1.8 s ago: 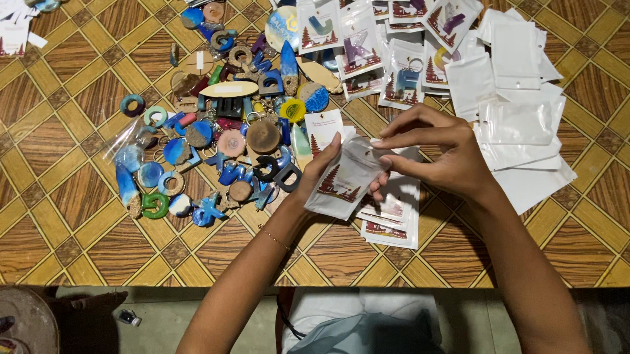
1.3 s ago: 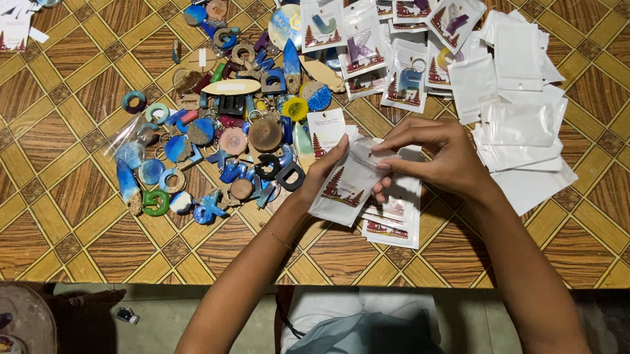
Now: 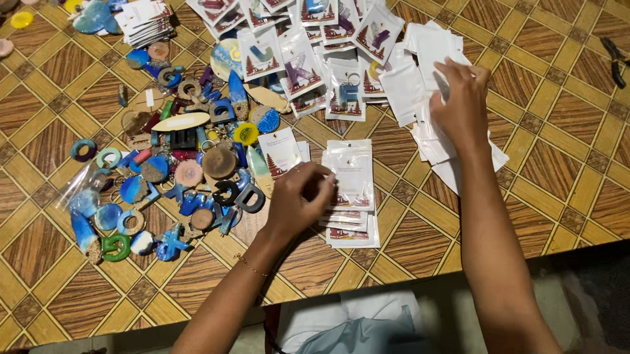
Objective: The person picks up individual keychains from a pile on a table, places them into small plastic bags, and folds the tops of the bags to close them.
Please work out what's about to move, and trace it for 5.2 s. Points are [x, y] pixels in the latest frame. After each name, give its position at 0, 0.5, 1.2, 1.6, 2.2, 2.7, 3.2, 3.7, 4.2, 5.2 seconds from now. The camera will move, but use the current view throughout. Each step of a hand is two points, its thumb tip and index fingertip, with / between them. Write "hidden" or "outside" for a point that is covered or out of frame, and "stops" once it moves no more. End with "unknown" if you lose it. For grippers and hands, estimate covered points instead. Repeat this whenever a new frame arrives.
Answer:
small white plastic bag: [437, 57] [438, 53] [295, 171] [274, 151] [264, 158] [288, 161] [293, 164] [302, 173] [313, 173] [351, 178]
white card with red tree print: [280, 152] [280, 152] hidden hidden [309, 116] [328, 142] [341, 157] [336, 167] [320, 172] [352, 185]
left hand: [330, 180]/[332, 180] [347, 207]/[354, 183] [324, 189]/[297, 131] [299, 170]/[250, 121] [297, 167]/[250, 122] [315, 174]/[286, 130] [322, 184]/[290, 126] [330, 192]/[309, 135] [339, 196]/[313, 136] [335, 184]/[334, 165]
right hand: [439, 94]/[438, 62] [459, 54]/[458, 44] [305, 171]/[296, 176] [299, 166]/[289, 122] [327, 115]/[332, 99] [345, 153]/[343, 139] [357, 165]/[349, 160] [356, 171]/[346, 166] [346, 176]/[340, 170] [352, 155]/[353, 139]

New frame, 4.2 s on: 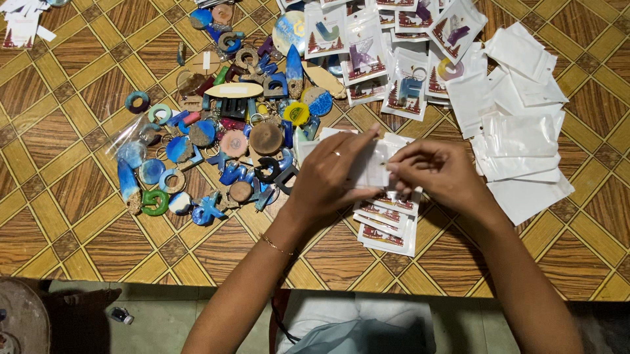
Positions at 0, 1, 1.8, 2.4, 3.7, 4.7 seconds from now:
small white plastic bag: [364, 165] [405, 178] [405, 185] stops
white card with red tree print: [371, 165] [402, 186] [404, 193] stops
small white plastic bag: hidden [527, 96] [521, 88] [358, 108] [288, 160] [329, 192]
white card with red tree print: hidden [340, 151] [340, 151] [340, 151] [340, 151] [389, 144]
left hand: [388, 194]/[375, 127] [383, 181]/[385, 161] [384, 172]/[389, 153] [370, 163]/[334, 97] [256, 121]/[335, 106] [335, 145]/[393, 180]
right hand: [398, 175]/[392, 167] [406, 154]/[410, 138] [522, 121]/[526, 101] [390, 160]/[386, 134] [344, 167]/[349, 132] [417, 140]/[417, 128]

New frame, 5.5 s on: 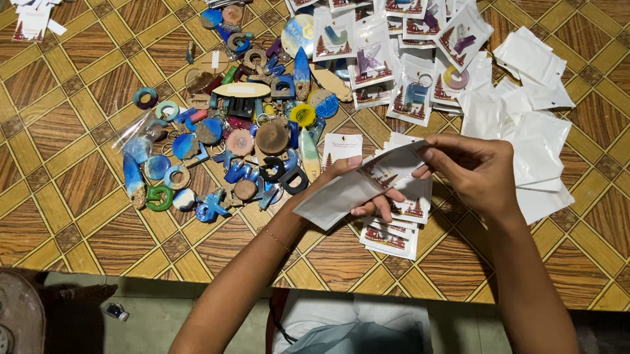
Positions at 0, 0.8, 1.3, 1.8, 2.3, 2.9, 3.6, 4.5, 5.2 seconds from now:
small white plastic bag: [338, 197] [341, 196] [341, 199] [346, 193] [346, 193] [345, 197] [399, 168] [414, 190] [414, 190]
white card with red tree print: [396, 164] [396, 161] [395, 165] [372, 177] [354, 189] [345, 199] [395, 175] [412, 196] [412, 196]
left hand: [357, 159]/[400, 201] [357, 158]/[404, 195] [359, 159]/[404, 180] [359, 154]/[406, 189] [355, 149]/[403, 182] [361, 151]/[394, 176] [346, 151]/[379, 176] [364, 157]/[377, 162] [365, 160]/[378, 164]
right hand: [424, 154]/[424, 142] [426, 148]/[426, 136] [420, 159]/[418, 148] [409, 162]/[406, 150] [395, 177]/[387, 164] [377, 196]/[373, 175] [437, 146]/[453, 117] [518, 104]/[529, 86] [538, 89]/[545, 75]

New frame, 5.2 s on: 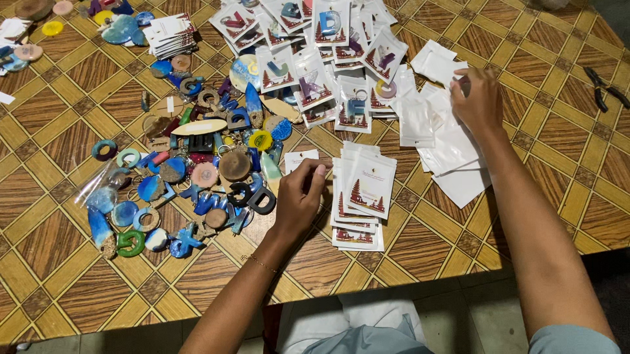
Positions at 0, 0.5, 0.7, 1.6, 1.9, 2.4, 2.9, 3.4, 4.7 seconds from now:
small white plastic bag: [446, 70] [471, 44] [381, 108] [259, 139] [280, 145] [299, 155] [304, 159] [311, 161] [429, 107]
white card with red tree print: [300, 163] [300, 163] [300, 163] [300, 163] [307, 174] [350, 129] [355, 132] [362, 134] [531, 84]
left hand: [320, 166]/[332, 168] [324, 169]/[327, 164] [330, 170]/[324, 147] [292, 156]/[224, 108] [305, 171]/[255, 117] [323, 178]/[285, 131] [328, 176]/[293, 131] [333, 178]/[300, 135] [436, 155]/[435, 144]
right hand: [454, 87]/[457, 75] [479, 59]/[475, 59] [404, 93]/[400, 92] [305, 183]/[302, 152] [315, 145]/[309, 133] [369, 138]/[377, 127] [374, 140]/[379, 131] [376, 140]/[383, 130] [540, 94]/[542, 94]

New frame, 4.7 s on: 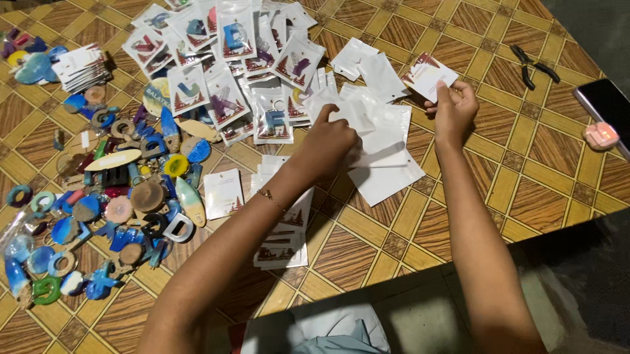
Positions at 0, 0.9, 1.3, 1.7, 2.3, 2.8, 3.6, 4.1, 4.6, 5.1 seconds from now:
white card with red tree print: [429, 78] [364, 91] [275, 156] [266, 180] [297, 138] [290, 173] [292, 186] [293, 200] [283, 203] [287, 196]
small white plastic bag: [380, 133] [278, 155] [247, 176] [247, 190] [234, 207] [226, 212] [235, 221] [236, 226] [231, 224] [229, 225]
left hand: [352, 160]/[349, 149] [244, 166]/[243, 156] [211, 172]/[212, 158] [191, 168]/[235, 158] [199, 179]/[259, 179] [212, 185]/[260, 196] [228, 199]/[249, 214] [233, 199]/[260, 220] [230, 194]/[263, 212] [222, 186]/[264, 210]
right hand: [443, 86]/[448, 85] [368, 97]/[368, 100] [270, 154]/[271, 143] [245, 177]/[247, 173] [288, 132]/[295, 130] [277, 153]/[276, 147] [299, 166]/[273, 164] [276, 187]/[260, 192] [259, 194]/[251, 190] [255, 198]/[254, 181]

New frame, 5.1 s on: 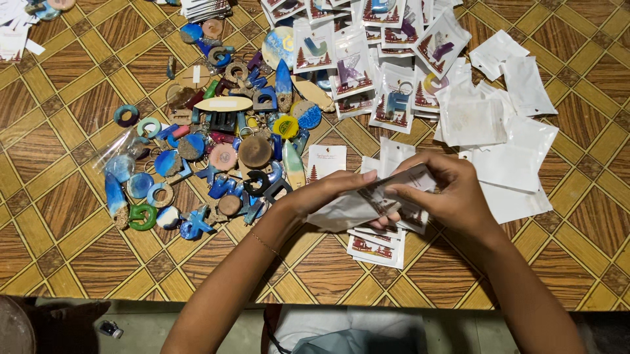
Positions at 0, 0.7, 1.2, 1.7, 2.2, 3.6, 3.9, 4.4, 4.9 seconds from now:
white card with red tree print: [398, 192] [391, 190] [387, 189] [421, 140] [406, 137] [376, 172] [381, 163] [375, 172] [375, 180]
small white plastic bag: [348, 209] [354, 213] [350, 212] [362, 147] [351, 131] [346, 173] [345, 166] [351, 173] [367, 180]
left hand: [376, 172]/[396, 206] [372, 174]/[397, 204] [368, 167]/[405, 211] [298, 116]/[330, 119] [320, 130]/[309, 103] [361, 203]/[364, 138] [366, 193]/[361, 134] [369, 199]/[368, 144] [382, 208]/[386, 152]
right hand: [390, 191]/[396, 172] [410, 167]/[415, 162] [415, 166]/[419, 157] [446, 131]/[454, 120] [425, 140]/[435, 130] [400, 170]/[404, 156] [408, 161]/[413, 147] [401, 168]/[404, 155] [384, 189]/[385, 163]

